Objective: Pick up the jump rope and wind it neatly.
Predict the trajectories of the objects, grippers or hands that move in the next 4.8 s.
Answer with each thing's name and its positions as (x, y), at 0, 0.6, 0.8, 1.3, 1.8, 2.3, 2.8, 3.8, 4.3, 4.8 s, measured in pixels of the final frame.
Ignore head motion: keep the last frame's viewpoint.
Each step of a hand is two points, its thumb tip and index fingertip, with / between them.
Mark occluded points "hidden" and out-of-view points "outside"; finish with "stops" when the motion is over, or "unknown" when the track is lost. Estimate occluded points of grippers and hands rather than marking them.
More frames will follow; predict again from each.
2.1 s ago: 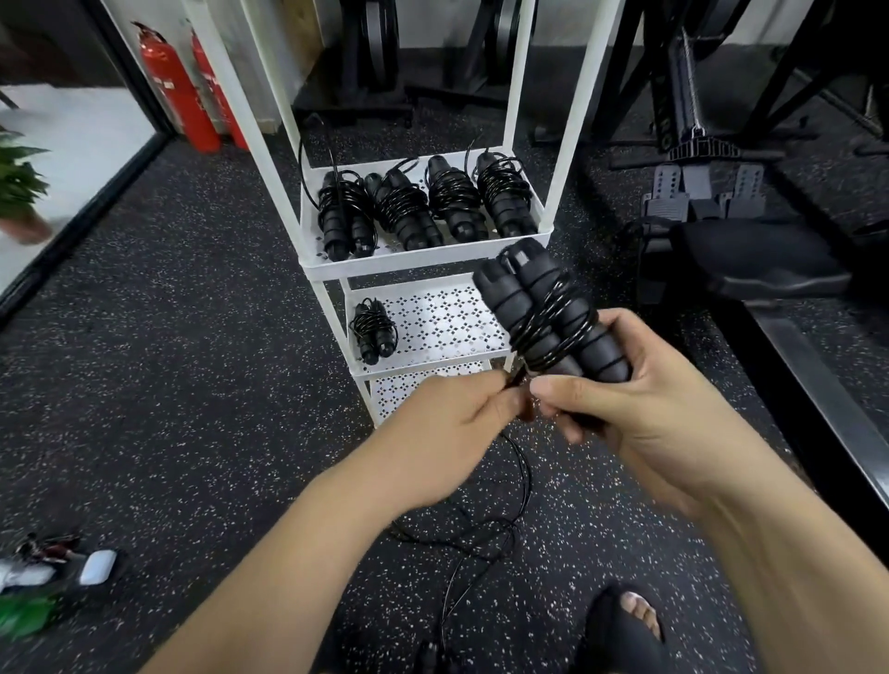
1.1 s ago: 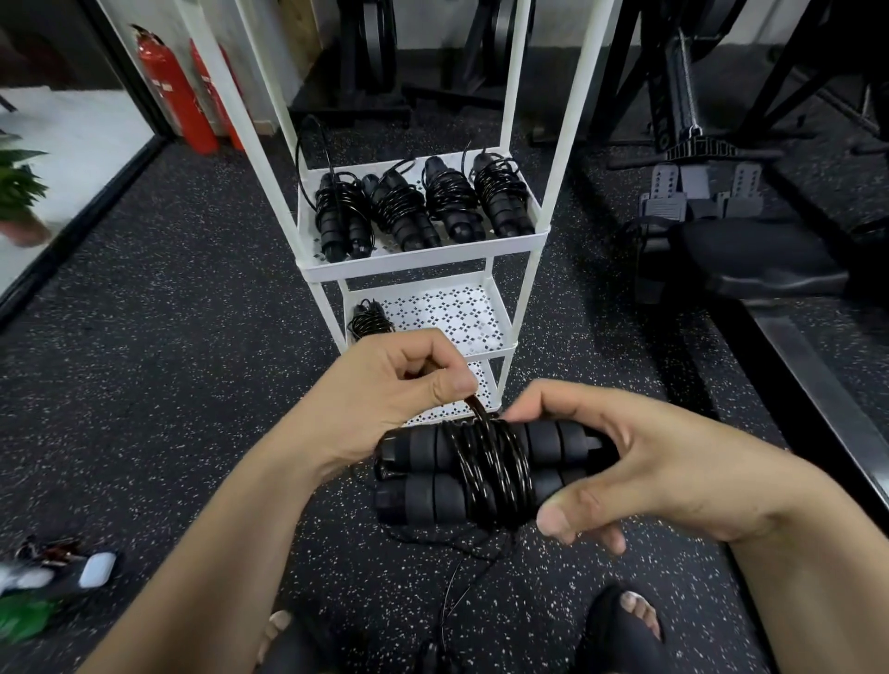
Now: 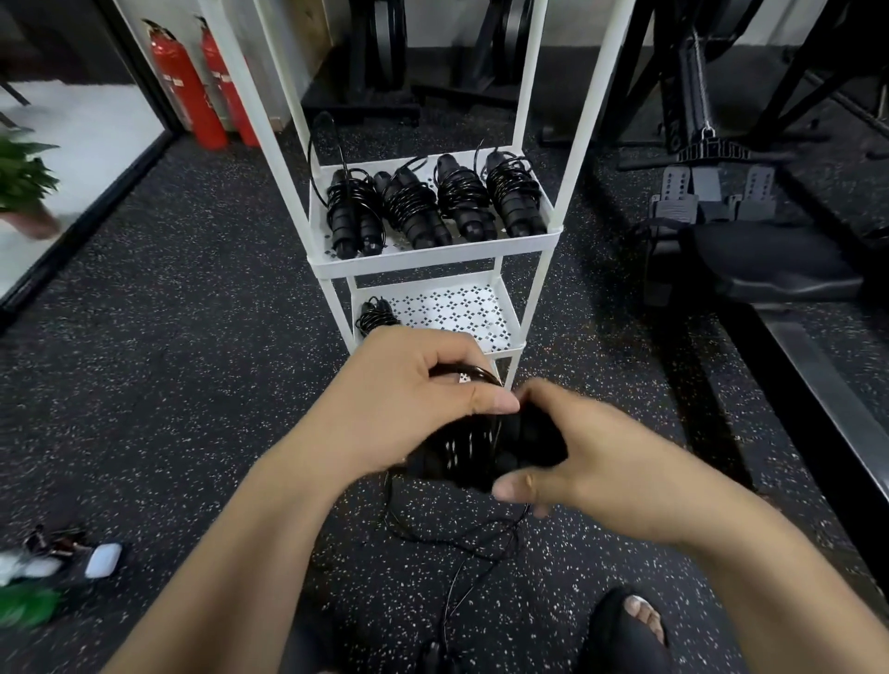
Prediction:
black jump rope with foam handles: (469, 442) (479, 420) (490, 369) (527, 343) (470, 462) (499, 367) (529, 322) (593, 333) (585, 343) (528, 370)
left hand: (511, 400)/(496, 401) (464, 414)/(443, 431) (433, 412)/(437, 428) (533, 420)/(498, 450) (498, 409)/(477, 397) (429, 387)/(427, 400) (513, 387)/(508, 416) (516, 366)/(509, 337) (538, 385)/(536, 321) (472, 339)/(489, 292)
right hand: (499, 494)/(508, 436) (533, 461)/(521, 401) (563, 398)/(530, 355) (568, 373)/(570, 333) (519, 467)/(517, 435) (578, 382)/(549, 341) (545, 368)/(592, 347) (548, 354)/(567, 331) (538, 361)/(557, 340) (490, 412)/(512, 359)

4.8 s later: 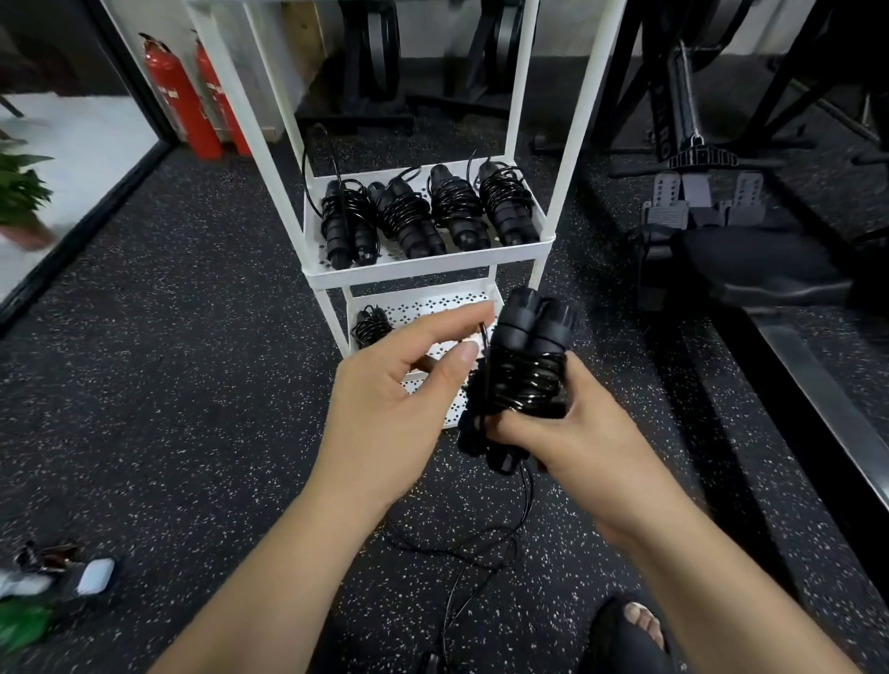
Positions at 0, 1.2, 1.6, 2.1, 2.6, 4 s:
black jump rope with foam handles: (522, 378) (482, 428) (474, 419) (485, 428) (468, 425) (434, 344)
left hand: (466, 348)/(482, 302) (444, 341)/(460, 323) (444, 346)/(457, 311) (446, 346)/(458, 329) (456, 320)/(472, 320) (406, 353)/(398, 322)
right hand: (486, 420)/(507, 368) (475, 486)/(472, 417) (465, 482)/(463, 403) (479, 484)/(479, 416) (453, 486)/(466, 427) (437, 358)/(452, 332)

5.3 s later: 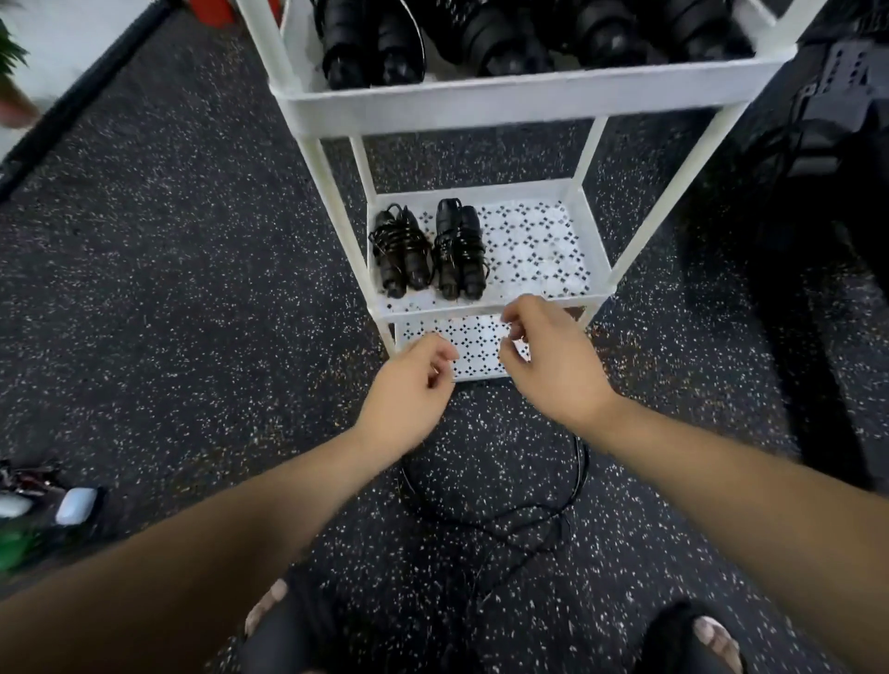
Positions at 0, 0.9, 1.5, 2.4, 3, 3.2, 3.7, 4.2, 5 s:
black jump rope with foam handles: (500, 524) (483, 595) (482, 566) (726, 485) (743, 455) (806, 431) outside outside (847, 469)
left hand: (444, 370)/(453, 359) (456, 622)/(466, 597) (468, 585)/(469, 573) (618, 402)/(598, 474) (746, 363)/(717, 411) (878, 332)/(829, 369) outside outside/(860, 453) outside/(879, 411)
right hand: (507, 338)/(507, 322) outside/(492, 653) (502, 583)/(505, 572) (746, 449)/(753, 437) (828, 352)/(766, 338) outside outside outside outside

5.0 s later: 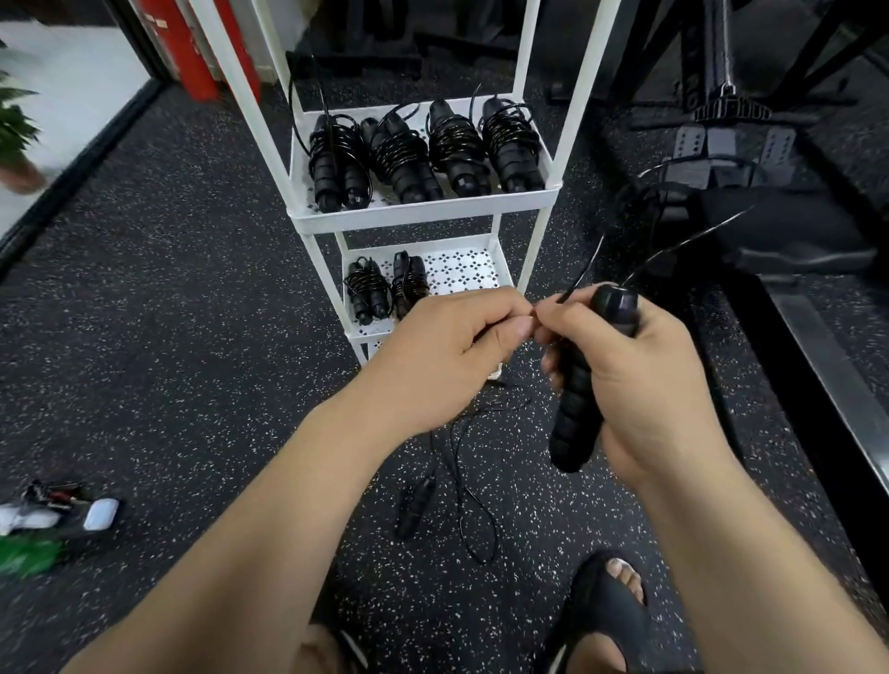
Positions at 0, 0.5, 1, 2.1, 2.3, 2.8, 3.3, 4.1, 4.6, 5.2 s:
black jump rope with foam handles: (582, 389) (625, 372) (597, 383) (655, 353) (608, 376) (662, 353) (591, 386) (593, 378) (643, 360) (647, 356)
left hand: (520, 326)/(523, 345) (499, 320)/(515, 338) (526, 346)/(526, 355) (517, 327)/(516, 339) (521, 315)/(533, 324) (530, 329)/(534, 346) (510, 344)/(537, 340) (522, 329)/(545, 330) (496, 312)/(514, 329) (508, 323)/(508, 330)
right hand: (544, 317)/(549, 319) (615, 275)/(617, 278) (572, 302)/(575, 305) (670, 248)/(672, 251) (583, 281)/(582, 279) (667, 257)/(684, 266) (558, 310)/(557, 312) (564, 296)/(576, 305) (642, 250)/(631, 258) (640, 260)/(653, 262)

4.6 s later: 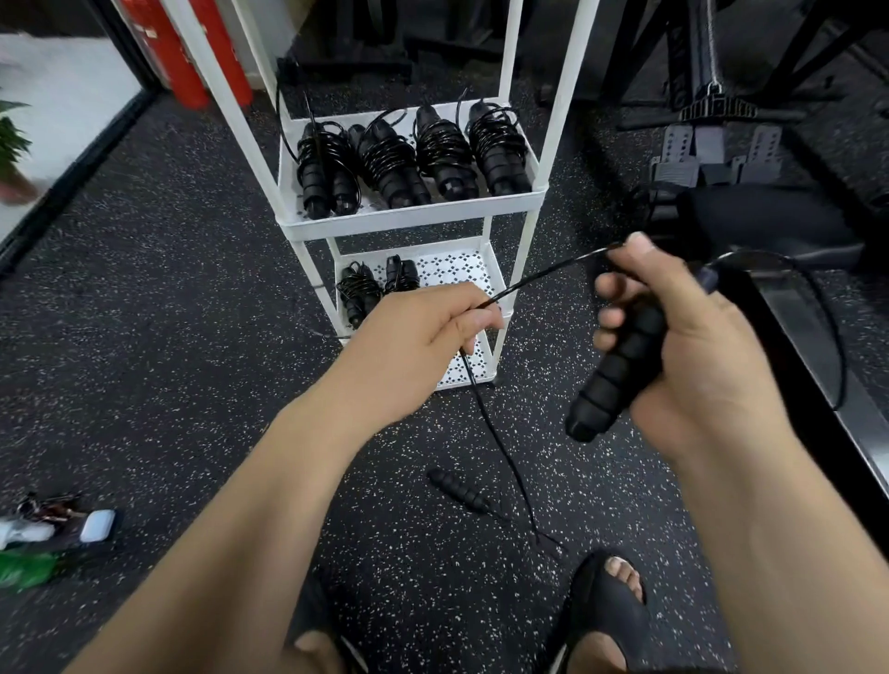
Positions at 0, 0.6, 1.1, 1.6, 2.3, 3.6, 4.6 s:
black jump rope with foam handles: (628, 359) (631, 355) (575, 393) (645, 350) (604, 360) (623, 356) (640, 366)
left hand: (484, 314)/(502, 331) (495, 324)/(496, 332) (516, 352)/(510, 351) (500, 331)/(489, 342) (508, 344)/(507, 345) (504, 334)/(502, 344) (489, 358)/(486, 363)
right hand: (623, 251)/(614, 258) (622, 260)/(635, 262) (529, 318)/(531, 322) (652, 245)/(652, 255) (585, 268)/(605, 275) (621, 247)/(618, 271) (629, 263)/(641, 274)

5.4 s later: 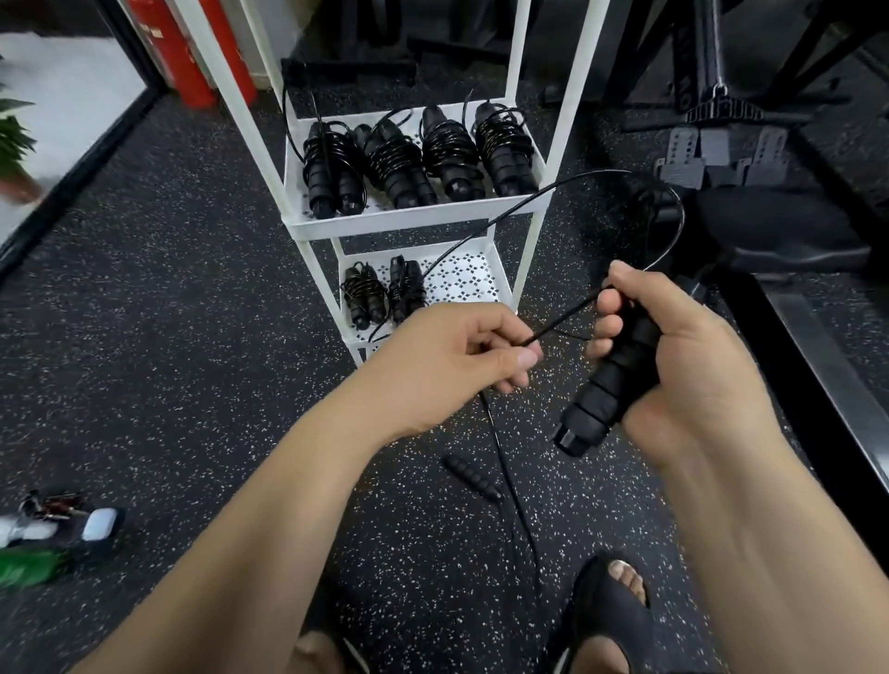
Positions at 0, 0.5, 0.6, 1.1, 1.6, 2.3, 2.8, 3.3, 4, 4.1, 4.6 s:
black jump rope with foam handles: (621, 370) (586, 390) (590, 386) (612, 375) (637, 360) (617, 370) (586, 385) (657, 362) (660, 357) (652, 359) (611, 375)
left hand: (525, 363)/(535, 359) (524, 351)/(528, 348) (525, 357)/(524, 353) (516, 329)/(522, 353) (493, 325)/(489, 349) (495, 318)/(517, 326) (519, 325)/(529, 352) (492, 291)/(511, 315) (490, 305)/(491, 327) (485, 296)/(492, 321) (514, 315)/(517, 337)
right hand: (603, 271)/(615, 283) (548, 300)/(563, 312) (554, 294)/(568, 306) (593, 268)/(589, 278) (625, 263)/(631, 265) (610, 258)/(598, 270) (553, 296)/(560, 303) (661, 244)/(642, 253) (674, 251)/(685, 256) (665, 251)/(675, 253) (585, 278)/(593, 282)

